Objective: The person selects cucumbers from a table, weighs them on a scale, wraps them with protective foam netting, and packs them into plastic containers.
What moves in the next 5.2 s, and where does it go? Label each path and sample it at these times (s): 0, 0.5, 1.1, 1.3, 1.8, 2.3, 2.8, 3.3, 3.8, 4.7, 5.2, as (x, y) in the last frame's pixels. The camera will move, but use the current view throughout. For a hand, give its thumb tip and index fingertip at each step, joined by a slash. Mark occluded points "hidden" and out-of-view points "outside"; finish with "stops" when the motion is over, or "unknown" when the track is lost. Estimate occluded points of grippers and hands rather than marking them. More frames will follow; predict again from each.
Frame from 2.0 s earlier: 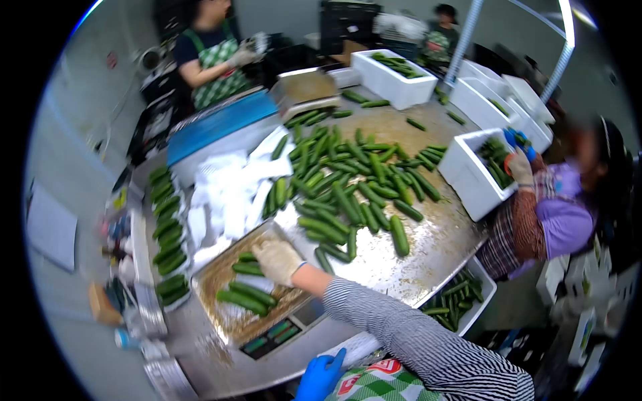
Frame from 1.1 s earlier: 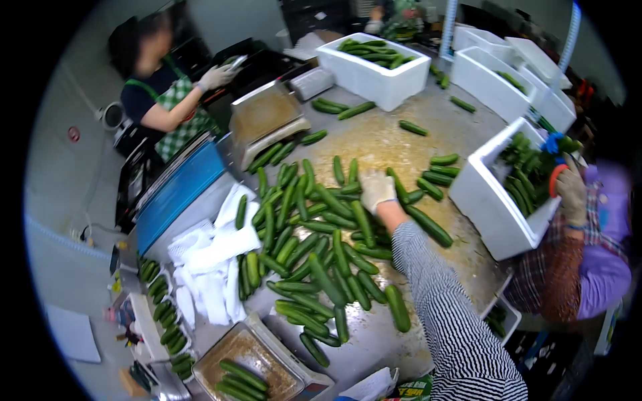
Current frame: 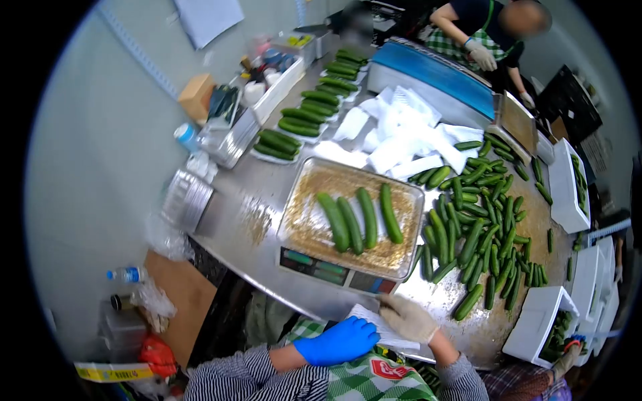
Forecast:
slender green cucumber: (389, 213) (389, 213) (395, 206) (446, 216) hidden hidden hidden hidden hidden hidden hidden
plump light green cucumber: hidden hidden hidden hidden hidden hidden hidden hidden hidden (469, 233) (393, 260)
clear plastic tray with foam netting: (383, 327) (352, 340) (348, 328) (361, 330) (377, 324) (410, 325) (419, 320) (426, 318) (428, 314) (430, 319) (418, 315)
left hand: (365, 346)/(373, 336) (336, 355)/(344, 350) (326, 340)/(337, 329) (340, 341)/(354, 330) (350, 331)/(371, 324) (387, 332)/(405, 325) (399, 329)/(415, 319) (408, 329)/(424, 317) (410, 325)/(427, 314) (416, 335)/(424, 323) (399, 318)/(405, 304)
right hand: (385, 309)/(382, 294) (352, 326)/(353, 312) (395, 228)/(411, 212) (439, 236)/(455, 224) (508, 292)/(518, 286) (502, 300)/(508, 297) (519, 274)/(523, 271) (512, 223)/(516, 232) (507, 224)/(519, 231) (488, 231)/(468, 231) (401, 273)/(401, 246)

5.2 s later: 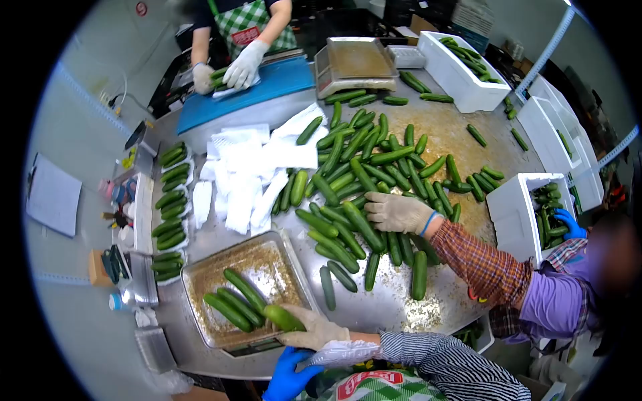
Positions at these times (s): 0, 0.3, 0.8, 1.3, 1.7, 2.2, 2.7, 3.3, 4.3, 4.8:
dark green cucumber: (241, 307) (241, 307) (241, 307) (241, 307) (241, 307) (241, 307) (241, 307) (234, 301) (294, 345) (301, 347)
plump light green cucumber: (284, 319) (289, 327) (295, 314) (254, 296) (254, 296) (254, 296) (270, 280) stops
clear plastic tray with foam netting: (339, 353) (349, 369) (320, 363) (290, 387) outside (283, 396) (285, 390) (299, 376) (344, 357) (348, 360)
left hand: (319, 367)/(318, 351) (330, 380)/(327, 364) (299, 377)/(301, 360) outside/(291, 393) outside outside outside/(281, 398) (290, 395)/(292, 386) (316, 374)/(315, 359) (324, 377)/(323, 364)
right hand: (284, 337)/(276, 307) (278, 338)/(269, 307) (281, 334)/(281, 319) (288, 322)/(288, 303) outside/(296, 390) (267, 355)/(268, 342) (244, 270)/(272, 281) (243, 319)/(240, 299) (338, 267)/(349, 246) (390, 228)/(374, 236)

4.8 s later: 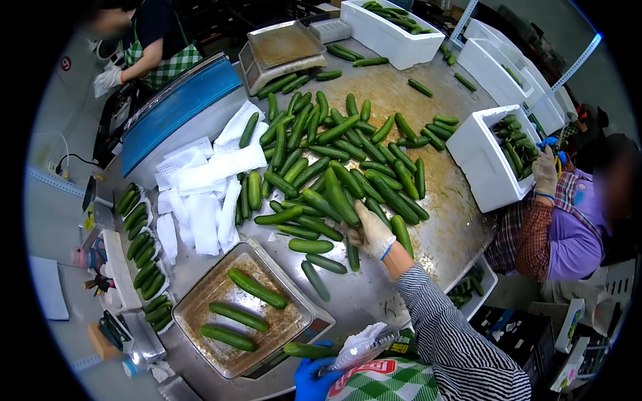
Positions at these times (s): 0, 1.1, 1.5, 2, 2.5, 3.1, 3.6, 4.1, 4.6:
dark green cucumber: (310, 351) (318, 341) (321, 336) (300, 365) (266, 385) (239, 346) (231, 320) stops
plump light green cucumber: (257, 289) (257, 289) (257, 289) (257, 289) (250, 300) (253, 285) (327, 306) hidden hidden
long green cucumber: hidden (347, 180) (343, 170) (244, 277) (251, 278) stops
clear plastic tray with foam netting: (361, 348) (365, 335) (365, 330) (335, 360) (300, 376) (266, 349) (353, 384) (351, 391) (308, 397)
left hand: (344, 373)/(338, 359) (348, 360)/(342, 347) (353, 357)/(346, 342) (332, 384)/(324, 371) (300, 400)/(288, 391) (268, 370)/(257, 359) (341, 396)/(339, 385) outside/(338, 392) outside
right hand: (357, 203)/(343, 215) (355, 195)/(363, 178) (352, 180)/(347, 170) (248, 293)/(237, 278) (268, 337)/(253, 318) (276, 321)/(273, 304) (297, 321)/(285, 299) (327, 249)/(322, 241) (245, 347)/(235, 336)

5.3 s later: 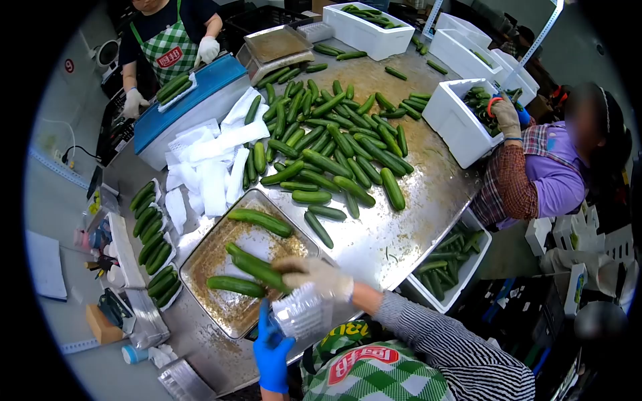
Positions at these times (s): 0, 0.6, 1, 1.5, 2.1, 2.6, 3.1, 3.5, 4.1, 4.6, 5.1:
dark green cucumber: (261, 271) (302, 301) (309, 299) (320, 287) (271, 259) (278, 243) (303, 229) (321, 219) stops
short dark cucumber: (318, 230) (314, 215) (262, 255) (262, 255) (262, 255) (263, 240) hidden hidden hidden hidden hidden
medium dark green cucumber: hidden hidden hidden hidden hidden hidden hidden hidden (241, 241) (241, 255) (230, 250)
clear plastic tray with foam netting: (302, 314) (353, 292) (350, 284) (372, 291) (338, 311) (298, 280) (363, 216) (366, 244) (298, 327) (173, 370) (218, 322)
left hand: (294, 339)/(284, 324) (337, 321)/(329, 307) (342, 314)/(332, 301) (359, 310)/(356, 295) (325, 337)/(319, 322) (290, 301)/(284, 285) (350, 236)/(345, 224) (354, 265)/(349, 256) (306, 357)/(305, 345) (194, 388)/(185, 385) (230, 345)/(227, 337)
right hand: (285, 283)/(275, 270) (319, 221)/(321, 204) (288, 238)/(283, 231) (316, 296)/(305, 292) (267, 267)/(265, 244) (282, 253)/(278, 237) (323, 191)/(326, 174) (339, 144)/(344, 138) (248, 242)/(252, 232) (276, 255)/(276, 237) (245, 274)/(228, 223)

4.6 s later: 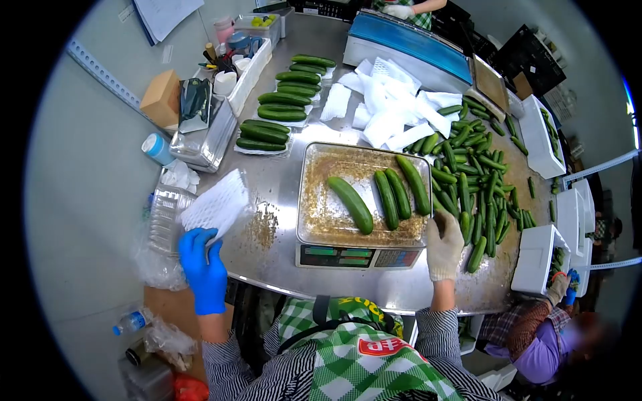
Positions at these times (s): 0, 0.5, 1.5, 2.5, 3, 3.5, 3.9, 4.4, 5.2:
thick curved green cucumber: (352, 204) (352, 204) (344, 193) (360, 196) (360, 196) (361, 191) (361, 188) (256, 155) hidden
slim curved cucumber: (386, 199) (386, 199) (349, 207) (356, 209) (356, 209) (356, 212) (353, 209) hidden hidden
long green cucumber: (415, 183) (415, 183) (415, 183) (415, 183) (379, 170) (353, 205) (353, 202) (256, 175) (253, 178)
medium dark green cucumber: (398, 193) (393, 181) (337, 212) (341, 216) (347, 220) (347, 220) (346, 218) (247, 187) (253, 193)
clear plastic tray with foam netting: (216, 208) (318, 217) (333, 197) (350, 206) (353, 205) (357, 204) (355, 204) (251, 169) (248, 176)
left hand: (216, 243)/(212, 232) (303, 243)/(311, 234) (325, 229)/(334, 222) (324, 224)/(326, 217) (334, 236)/(332, 209) (339, 228)/(324, 168) (345, 227)/(333, 175) (249, 196)/(230, 154) (253, 199)/(242, 163)
right hand: (429, 222)/(438, 211) (381, 207)/(411, 164) (348, 223)/(367, 189) (357, 245)/(364, 227) (402, 193)/(408, 169) (390, 217)/(399, 193) (385, 207)/(397, 195) (273, 167)/(286, 148) (264, 143)/(252, 126)

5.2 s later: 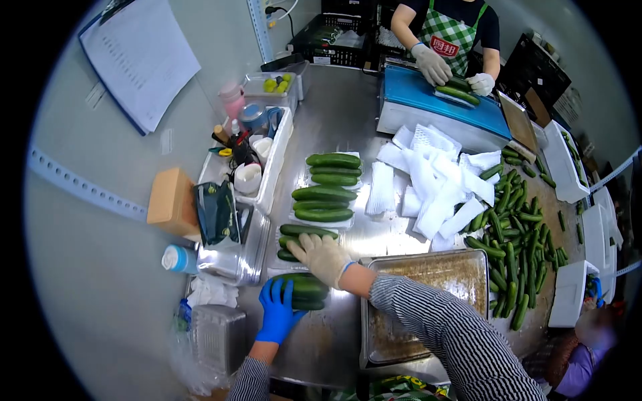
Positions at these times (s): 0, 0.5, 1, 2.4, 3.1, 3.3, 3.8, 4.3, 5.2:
long green cucumber: (299, 285) (324, 225) (324, 185) hidden hidden hidden hidden hidden hidden
medium dark green cucumber: (304, 304) (329, 235) (325, 199) hidden hidden hidden hidden hidden hidden
clear plastic tray with foam netting: (297, 291) (323, 225) (329, 189) stops
plastic tray packed with cucumbers: (306, 244) (323, 188) (324, 154) (336, 155) stops
straight green cucumber: hidden hidden hidden (528, 260) (521, 239) (509, 247) (477, 249) (420, 295) (424, 297)
green cucumber: hidden hidden hidden hidden (536, 237) (533, 249) (482, 255) (431, 299) (433, 293)
curved green cucumber: hidden hidden hidden hidden hidden hidden hidden (452, 274) (444, 294)
left hand: (306, 312)/(289, 281) (327, 248)/(315, 212) (326, 208)/(316, 169) (542, 277)/(535, 283) (535, 250)/(533, 237) (523, 259)/(517, 250) (502, 270)/(490, 257) (447, 307)/(429, 293) (386, 335)/(378, 329)
right hand: (313, 261)/(295, 241) (330, 197)/(312, 181) (333, 159)/(322, 148) (555, 233)/(546, 230) (552, 246)/(551, 242) (556, 240)/(547, 243) (544, 233)/(549, 234) (511, 290)/(510, 282) (519, 285)/(519, 284)

